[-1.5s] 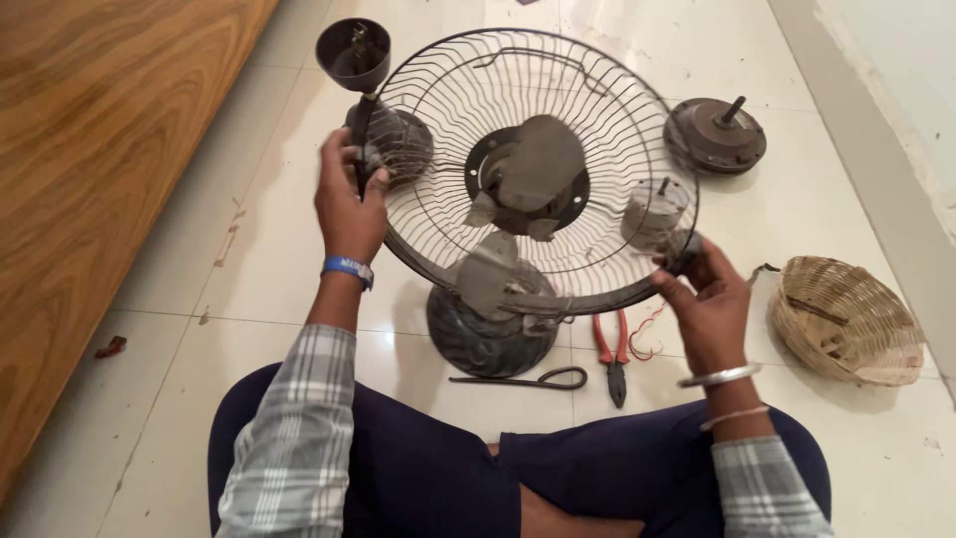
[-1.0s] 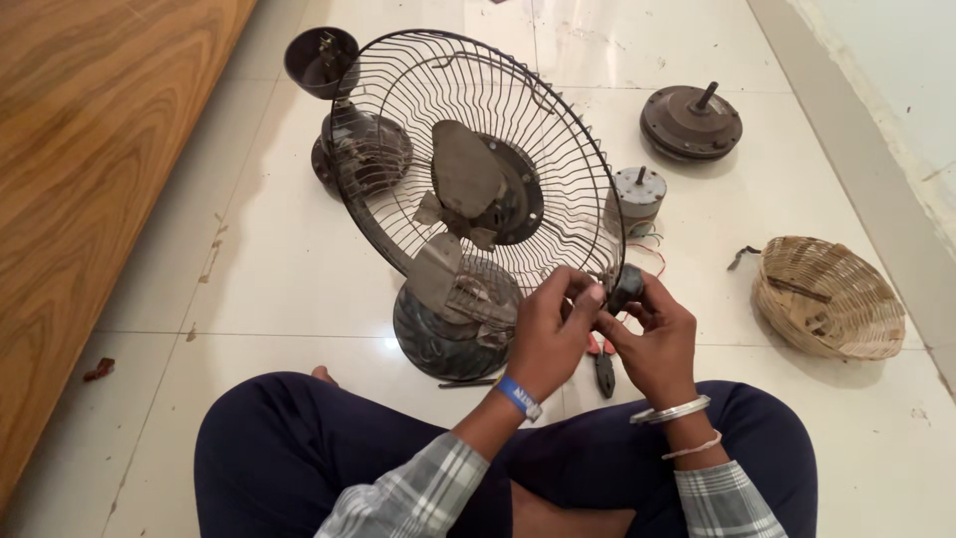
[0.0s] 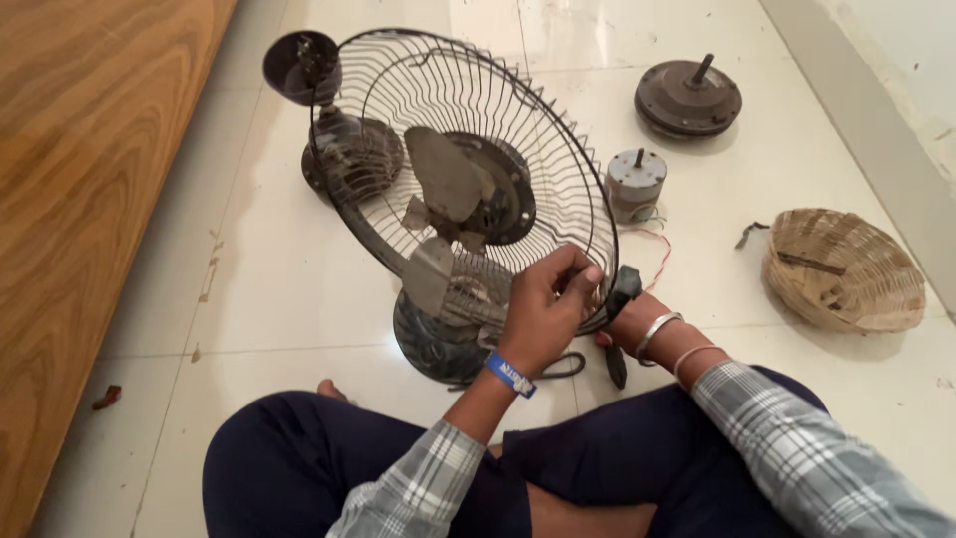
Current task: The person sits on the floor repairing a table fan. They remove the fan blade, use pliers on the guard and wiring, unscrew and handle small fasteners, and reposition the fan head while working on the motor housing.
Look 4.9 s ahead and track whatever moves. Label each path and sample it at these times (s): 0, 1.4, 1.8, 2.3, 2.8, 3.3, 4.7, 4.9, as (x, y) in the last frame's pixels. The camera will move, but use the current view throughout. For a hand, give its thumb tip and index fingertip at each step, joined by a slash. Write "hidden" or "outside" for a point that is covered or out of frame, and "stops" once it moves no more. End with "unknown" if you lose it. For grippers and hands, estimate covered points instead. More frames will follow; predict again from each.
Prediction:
red-handled pliers: (614, 356) (734, 334) (725, 337) (712, 314) (699, 306) (699, 310) (728, 329) (728, 321)
right hand: (600, 332)/(592, 320) (727, 361)/(695, 350) (729, 376)/(699, 353) (737, 335)/(731, 317) (722, 320)/(733, 301) (724, 329)/(748, 315) (747, 350)/(717, 360) (754, 344)/(711, 349)

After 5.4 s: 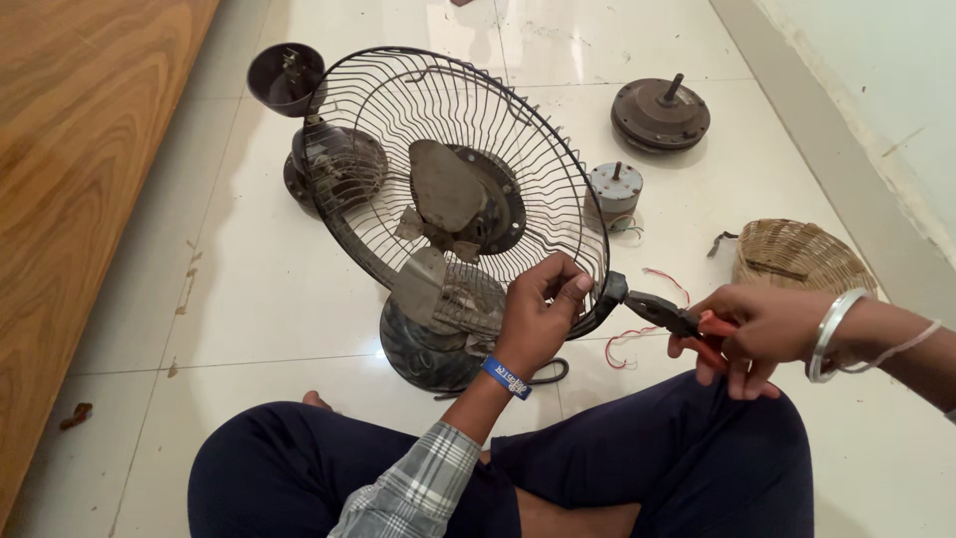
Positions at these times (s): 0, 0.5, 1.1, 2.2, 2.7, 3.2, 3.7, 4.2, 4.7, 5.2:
right hand: (724, 363)/(681, 349) (693, 335)/(673, 356) (693, 332)/(697, 358) (715, 353)/(700, 360) (696, 333)/(712, 357) (732, 362)/(717, 358) (714, 366)/(710, 361) (709, 344)/(714, 328) (714, 310)/(727, 298) (713, 308)/(723, 290)

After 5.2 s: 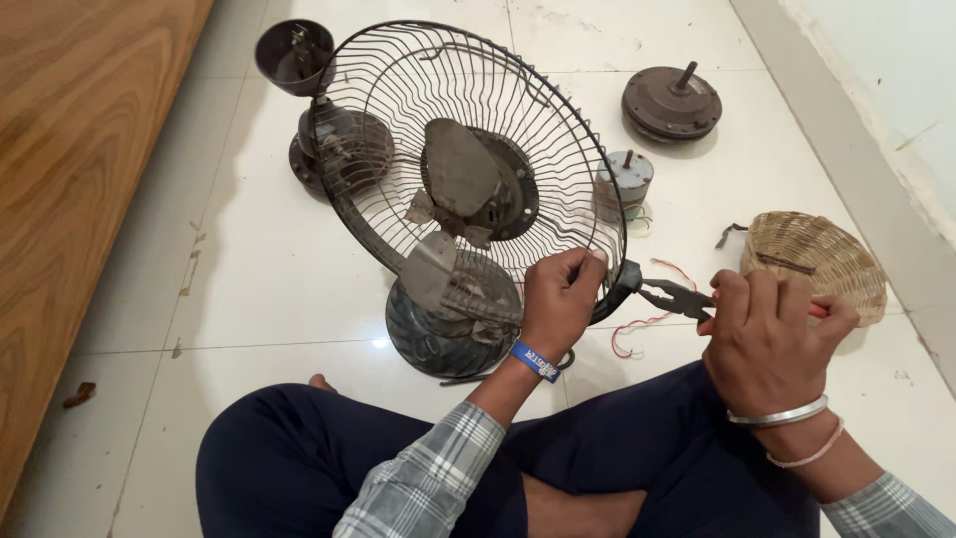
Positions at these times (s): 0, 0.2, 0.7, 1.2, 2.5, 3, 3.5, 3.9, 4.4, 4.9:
red-handled pliers: (696, 305) (696, 305) (695, 303) (696, 306) (616, 324) (605, 352) stops
left hand: (601, 252)/(585, 287) (602, 252)/(586, 291) (606, 255)/(598, 265) (601, 270)/(593, 271) (591, 251)/(589, 272) (596, 275)/(593, 272) (598, 270)/(593, 277) (582, 264)/(590, 276) (593, 280)/(591, 275) (592, 276)/(587, 273)
right hand: (717, 301)/(728, 283) (713, 302)/(727, 284) (717, 298)/(730, 291) (713, 313)/(728, 297) (605, 334)/(615, 323) (602, 296)/(598, 272) (653, 286)/(618, 266) (647, 287)/(613, 271) stops

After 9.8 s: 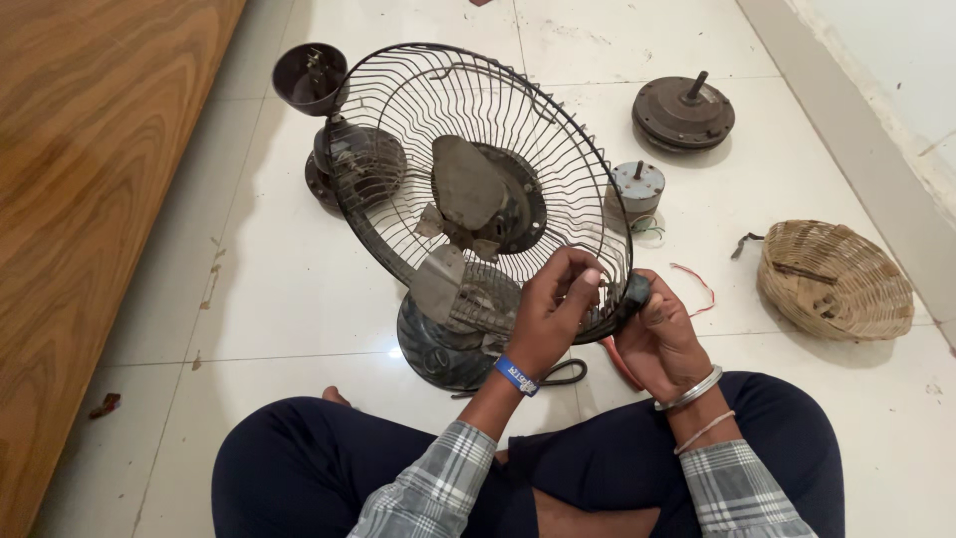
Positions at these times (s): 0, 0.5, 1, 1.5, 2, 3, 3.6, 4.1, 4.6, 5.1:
left hand: (593, 275)/(598, 276) (600, 274)/(599, 284) (599, 289)/(603, 280) (602, 290)/(603, 284) (603, 287)/(600, 283) (594, 289)/(594, 286) (597, 278)/(592, 294) (594, 278)/(592, 294) (588, 295)/(593, 284) (590, 294)/(590, 278)

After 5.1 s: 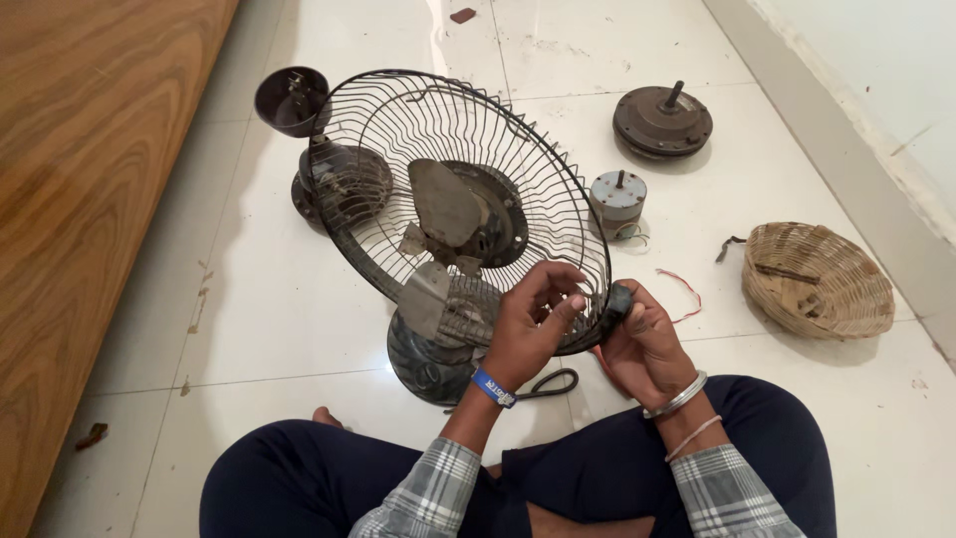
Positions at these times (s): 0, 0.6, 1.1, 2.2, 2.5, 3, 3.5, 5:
small metal bolt: hidden hidden hidden (635, 301) (637, 303) (640, 303) (647, 311) (652, 312)
left hand: (581, 302)/(580, 286) (581, 301)/(582, 293) (581, 300)/(587, 295) (574, 297)/(577, 293) (576, 301)/(581, 294) (584, 308)/(587, 298) (589, 311)/(594, 298) (595, 308)/(600, 297)
right hand: (642, 306)/(609, 292) (641, 307)/(612, 294) (641, 309)/(612, 297) (634, 308)/(629, 300) (635, 314)/(635, 297) (636, 316)/(639, 295) (631, 322)/(642, 293) (680, 311)/(665, 313)

